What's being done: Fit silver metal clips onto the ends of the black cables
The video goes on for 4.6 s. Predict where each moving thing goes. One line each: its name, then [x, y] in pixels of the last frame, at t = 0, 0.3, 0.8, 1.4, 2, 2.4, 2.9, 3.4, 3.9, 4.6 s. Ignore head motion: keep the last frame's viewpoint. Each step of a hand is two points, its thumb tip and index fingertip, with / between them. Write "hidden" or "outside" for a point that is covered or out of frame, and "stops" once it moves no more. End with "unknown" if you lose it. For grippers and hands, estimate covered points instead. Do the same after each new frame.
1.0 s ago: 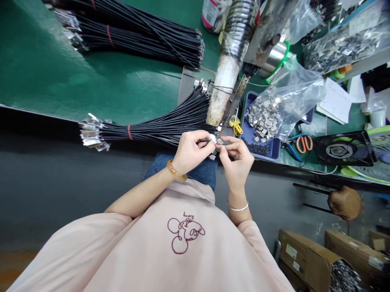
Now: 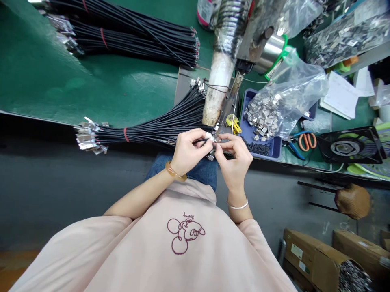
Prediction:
left hand: [211, 140]/[210, 145] [211, 140]/[211, 145] [210, 140]/[209, 145] [211, 145]/[212, 147] [211, 146]/[211, 148] [210, 144]/[212, 146] [211, 140]/[215, 141] [212, 140]/[215, 139] [212, 143]/[215, 143] [212, 144]/[215, 145]

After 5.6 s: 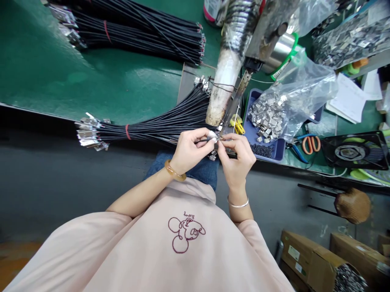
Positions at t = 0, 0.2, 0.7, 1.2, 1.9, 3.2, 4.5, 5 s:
black cable: [202, 140] [202, 140] [202, 141] [203, 142] [201, 147] [199, 152] [203, 151] [201, 147]
thin metal rod: [235, 125] [234, 124] [235, 125] [236, 126] [237, 131] [256, 150] hidden [239, 128]
silver metal clip: [218, 139] [218, 138] [219, 139] [218, 140] [221, 148] [218, 150] [221, 155] [217, 150]
silver metal clip: hidden hidden hidden hidden hidden hidden [259, 139] [221, 148]
left hand: [215, 142]/[216, 142] [214, 141]/[216, 142] [214, 142]/[214, 144] [215, 142]/[213, 144] [214, 148]/[214, 149] [207, 155]/[211, 157] [217, 155]/[215, 158] [212, 150]/[211, 150]
right hand: [221, 142]/[219, 146] [222, 142]/[219, 147] [221, 145]/[219, 149] [220, 147]/[219, 151] [221, 154]/[221, 157] [261, 179]/[258, 177] [261, 142]/[261, 143] [224, 150]/[223, 151]

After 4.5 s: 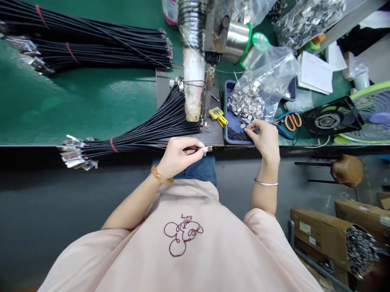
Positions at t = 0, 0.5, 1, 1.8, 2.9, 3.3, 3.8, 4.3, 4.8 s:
black cable: [191, 148] [189, 145] [190, 145] [188, 145] [188, 138] [190, 141] [188, 132] hidden hidden
black cable: hidden hidden hidden hidden hidden hidden hidden [193, 138] [188, 145]
thin metal rod: hidden [219, 119] [216, 121] [221, 127] [211, 117] [214, 119] [238, 131] [236, 111] [234, 97]
silver metal clip: [209, 148] [204, 144] [204, 144] [205, 141] [203, 135] [205, 138] hidden hidden hidden
silver metal clip: [244, 127] [208, 142] [206, 143] hidden hidden hidden hidden hidden hidden
left hand: [204, 149]/[204, 153] [200, 145]/[199, 146] [200, 147]/[198, 147] [200, 142]/[202, 144] [201, 137]/[200, 141] [202, 140]/[200, 145] [190, 134]/[193, 134] [194, 138]/[197, 139] [201, 145]/[202, 147]
right hand: [246, 128]/[246, 130] [210, 143]/[210, 145] [208, 139]/[205, 146] [234, 138]/[236, 131] [207, 138]/[208, 140] [207, 141]/[209, 145] [254, 142]/[254, 146] [248, 129]/[250, 132] [246, 122]/[251, 127]

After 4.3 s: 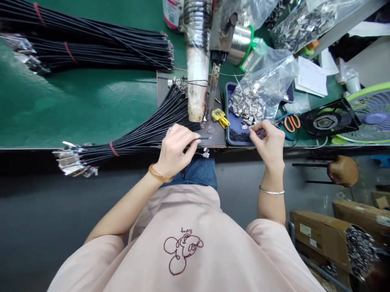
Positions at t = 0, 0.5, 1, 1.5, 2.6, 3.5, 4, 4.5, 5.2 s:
black cable: [196, 139] [190, 146] [192, 147] [192, 148] [192, 147] [191, 145] [190, 144] [192, 140] [191, 139]
thin metal rod: [240, 111] [236, 97] [213, 124] [214, 126] hidden [217, 124] [218, 124] hidden hidden
silver metal clip: hidden [246, 123] [207, 141] [207, 144] [215, 140] [210, 139] [214, 137] [207, 136] [206, 136]
left hand: [197, 139]/[199, 140] [205, 146]/[205, 148] [207, 147]/[205, 149] [206, 149]/[206, 154] [206, 147]/[204, 150] [205, 144]/[203, 147] [203, 143]/[203, 145] [202, 139]/[201, 145] [202, 138]/[203, 141]
right hand: [250, 130]/[252, 133] [249, 123]/[254, 127] [210, 143]/[208, 144] [212, 148]/[207, 147] [218, 145]/[218, 145] [217, 147]/[217, 145] [218, 147]/[220, 145] [211, 143]/[209, 146] [207, 143]/[206, 146]

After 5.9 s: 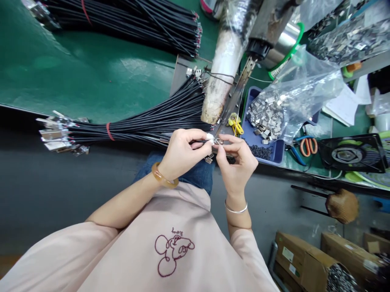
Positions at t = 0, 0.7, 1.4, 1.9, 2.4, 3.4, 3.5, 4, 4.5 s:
black cable: [197, 141] [199, 140] [198, 139] [199, 143] [199, 141] [199, 145] [199, 147] [194, 151] [195, 148]
thin metal rod: [236, 123] [237, 127] [233, 123] [235, 126] [229, 129] [236, 129] [236, 131] [222, 134] [239, 142]
silver metal clip: [217, 141] [217, 142] [216, 140] [218, 146] [216, 141] [218, 147] [219, 149] [215, 153] [218, 146]
left hand: [211, 144]/[213, 147] [210, 144]/[208, 150] [210, 141]/[210, 148] [211, 146]/[214, 152] [209, 142]/[211, 148] [212, 147]/[214, 152] [213, 149]/[215, 153] [211, 154]/[203, 166] [211, 153]/[212, 154]
right hand: [220, 146]/[219, 149] [217, 150]/[216, 152] [219, 144]/[216, 148] [219, 153]/[219, 155] [219, 145]/[217, 147] [218, 155]/[219, 158] [220, 156]/[219, 161] [219, 148]/[223, 151] [238, 155]/[240, 155]

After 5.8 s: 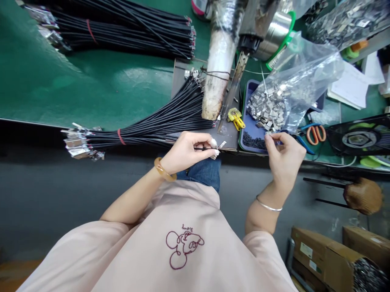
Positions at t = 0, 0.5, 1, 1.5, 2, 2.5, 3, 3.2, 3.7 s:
black cable: [201, 147] [200, 145] [203, 146] [202, 146] [201, 147] [199, 144] [202, 138] [201, 137] [204, 151]
thin metal rod: [266, 101] [253, 108] [237, 115] [235, 117] [234, 130] [234, 125] [231, 121] [230, 120] [263, 139]
silver metal clip: [222, 144] [216, 147] [218, 145] [218, 145] [220, 144] [219, 142] [219, 136] [219, 135] [222, 152]
silver metal clip: [268, 134] [270, 133] [221, 144] [220, 144] hidden hidden hidden hidden hidden
left hand: [216, 152]/[214, 153] [218, 148]/[210, 154] [216, 146]/[212, 149] [216, 146]/[212, 150] [217, 149]/[213, 154] [215, 142]/[216, 146] [212, 137]/[211, 143] [213, 138]/[212, 143] [216, 153]/[217, 157]
right hand: [266, 135]/[265, 141] [277, 131]/[276, 133] [223, 142]/[219, 148] [224, 142]/[220, 148] [238, 143]/[237, 141] [223, 145]/[226, 149] [222, 139]/[223, 143] [222, 139]/[223, 144] [274, 156]/[274, 154]

